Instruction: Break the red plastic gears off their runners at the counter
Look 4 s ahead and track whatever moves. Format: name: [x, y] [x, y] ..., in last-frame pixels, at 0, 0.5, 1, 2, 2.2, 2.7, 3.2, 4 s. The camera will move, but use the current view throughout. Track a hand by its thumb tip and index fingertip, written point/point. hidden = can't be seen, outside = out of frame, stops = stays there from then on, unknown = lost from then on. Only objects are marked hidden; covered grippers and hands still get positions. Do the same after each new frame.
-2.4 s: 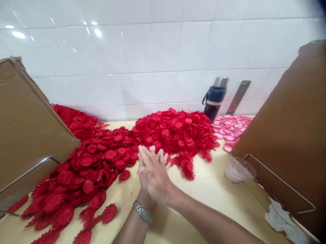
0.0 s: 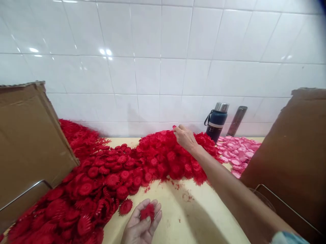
red plastic gear: hidden [154, 201] [165, 198] [176, 206] [175, 205] [172, 202] [173, 206] [180, 211]
right hand: [177, 133]/[174, 133] [182, 138]/[179, 139] [168, 202]/[168, 203] [180, 196]/[177, 201] [184, 190]/[180, 194] [194, 184]/[188, 180] [185, 193]/[180, 195] [182, 202]/[184, 206]

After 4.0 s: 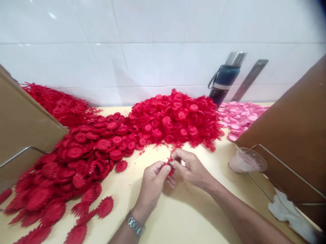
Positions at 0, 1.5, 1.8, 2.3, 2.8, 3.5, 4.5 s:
red plastic gear: [170, 168] [162, 167] [164, 164] [160, 164] [157, 163] [157, 164] [168, 162]
left hand: [172, 164]/[173, 171] [161, 161]/[163, 172] [163, 161]/[163, 166] [164, 161]/[159, 176] [158, 160]/[159, 173] [160, 159]/[159, 167] [165, 163]/[168, 173]
right hand: [172, 161]/[174, 165] [187, 143]/[189, 150] [185, 147]/[181, 147] [164, 169]/[169, 171] [183, 145]/[187, 154] [174, 155]/[173, 160] [170, 159]/[172, 166]

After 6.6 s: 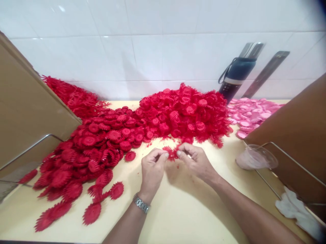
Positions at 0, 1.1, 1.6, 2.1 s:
left hand: [168, 154]/[170, 157] [166, 153]/[168, 148] [156, 151]/[163, 149] [100, 227]/[117, 212]
right hand: [178, 153]/[179, 159] [187, 154]/[177, 154] [174, 159]/[167, 158] [123, 192]/[124, 196]

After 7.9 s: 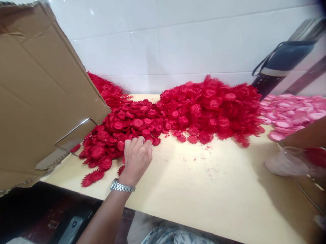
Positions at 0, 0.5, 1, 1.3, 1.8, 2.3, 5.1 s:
red plastic gear: hidden [319, 150] [319, 148] [232, 148] [185, 142] [188, 141] hidden

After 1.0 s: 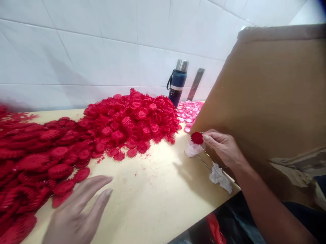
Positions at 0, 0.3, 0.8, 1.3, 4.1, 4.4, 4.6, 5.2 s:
red plastic gear: [197, 138] [151, 159] [112, 170] [119, 165] hidden hidden hidden [94, 171]
right hand: [201, 137]/[200, 144] [159, 154]/[166, 168] [141, 160]/[141, 167] [119, 141]/[116, 142] [69, 163]/[82, 138] unknown

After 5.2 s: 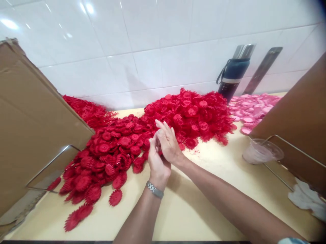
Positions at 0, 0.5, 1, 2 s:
left hand: [154, 138]/[161, 133] [162, 138]/[160, 129] [147, 140]/[152, 129] [151, 138]/[162, 144]
right hand: [161, 129]/[157, 120] [154, 120]/[149, 116] [151, 142]/[147, 130] [167, 126]/[161, 125]

